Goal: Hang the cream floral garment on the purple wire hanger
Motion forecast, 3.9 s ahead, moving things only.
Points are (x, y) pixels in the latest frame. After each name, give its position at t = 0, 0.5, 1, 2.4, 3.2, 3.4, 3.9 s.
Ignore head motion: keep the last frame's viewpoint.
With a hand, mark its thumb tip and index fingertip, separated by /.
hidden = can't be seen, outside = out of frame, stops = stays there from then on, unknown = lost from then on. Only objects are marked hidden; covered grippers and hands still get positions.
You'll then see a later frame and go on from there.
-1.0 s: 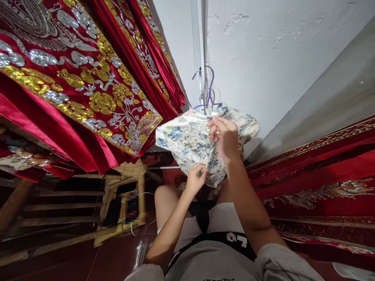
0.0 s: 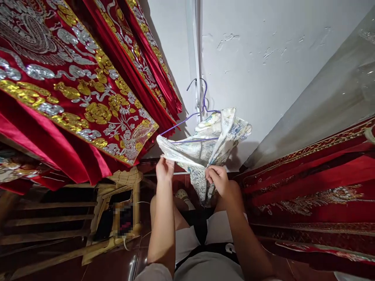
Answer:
cream floral garment: (205, 150) (208, 153) (205, 182) (216, 173) (196, 165) (191, 158) (197, 158)
right hand: (206, 170)/(209, 179) (216, 175)/(221, 182) (210, 160)/(201, 172) (205, 158)/(214, 156) (217, 139)/(212, 128) (213, 137)/(209, 133) (220, 147)/(224, 150)

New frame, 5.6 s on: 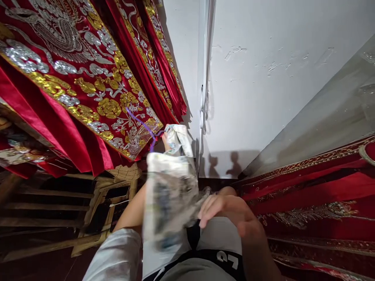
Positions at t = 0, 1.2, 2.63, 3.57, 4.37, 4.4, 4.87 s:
cream floral garment: hidden (189, 158) (198, 153) (204, 148) (200, 184) (199, 186) (190, 174)

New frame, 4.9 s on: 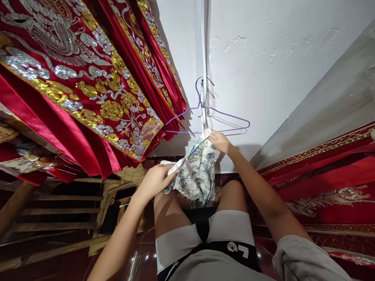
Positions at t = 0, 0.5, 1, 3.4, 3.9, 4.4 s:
cream floral garment: (196, 170) (195, 161) (193, 160) (190, 174) (173, 179) (210, 142)
purple wire hanger: (204, 119) (209, 121) (207, 124) (162, 149) (187, 142) (228, 103)
left hand: (178, 170)/(174, 177) (171, 146)/(164, 152) (172, 134)/(170, 135) (167, 129)/(173, 142) (221, 116)/(214, 142) (166, 143)/(182, 143)
right hand: (209, 137)/(205, 133) (217, 141)/(227, 146) (212, 145)/(221, 150) (221, 197)/(205, 187) (229, 152)/(226, 151) (278, 115)/(271, 123)

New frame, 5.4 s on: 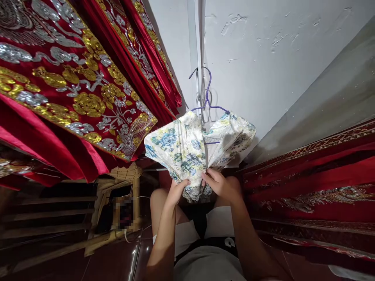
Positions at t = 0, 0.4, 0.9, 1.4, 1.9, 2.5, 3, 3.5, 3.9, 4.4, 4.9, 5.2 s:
cream floral garment: (196, 150) (193, 150) (203, 146) (207, 151) (201, 141) (206, 148) (208, 153) (197, 194) (219, 171) (209, 176) (206, 169) (193, 169)
left hand: (189, 181)/(186, 170) (188, 178)/(178, 172) (205, 178)/(207, 180) (202, 137)/(205, 127) (144, 118)/(148, 124) (156, 127)/(158, 129) unknown
right hand: (205, 171)/(208, 181) (205, 172)/(206, 183) (211, 137)/(214, 148) (211, 127)/(209, 138) (204, 151)/(205, 161) (215, 163)/(216, 173) (207, 172)/(210, 180) (197, 184)/(192, 182) (220, 139)/(215, 134) (205, 156)/(201, 154) (216, 131)/(216, 129) (209, 139)/(203, 131)

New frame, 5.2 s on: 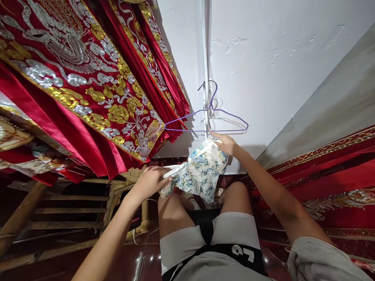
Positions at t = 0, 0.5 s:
left hand: (172, 179)/(172, 175) (165, 170)/(167, 169)

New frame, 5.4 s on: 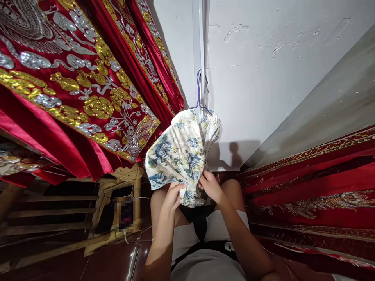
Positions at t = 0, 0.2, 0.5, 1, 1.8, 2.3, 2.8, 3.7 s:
cream floral garment: (185, 156) (186, 156) (186, 156) (202, 150) (195, 148) (198, 148) (201, 143) (209, 190)
left hand: (188, 185)/(180, 186) (187, 186)/(178, 188) (188, 186)/(181, 187) (185, 179)/(178, 175) (204, 172)/(199, 176) (198, 130)/(200, 132) (153, 142)/(156, 140) (215, 177)/(216, 178)
right hand: (195, 174)/(199, 180) (197, 173)/(201, 179) (195, 175)/(199, 179) (199, 184)/(201, 190) (204, 124)/(202, 131) (202, 133)/(202, 142) (199, 168)/(204, 173) unknown

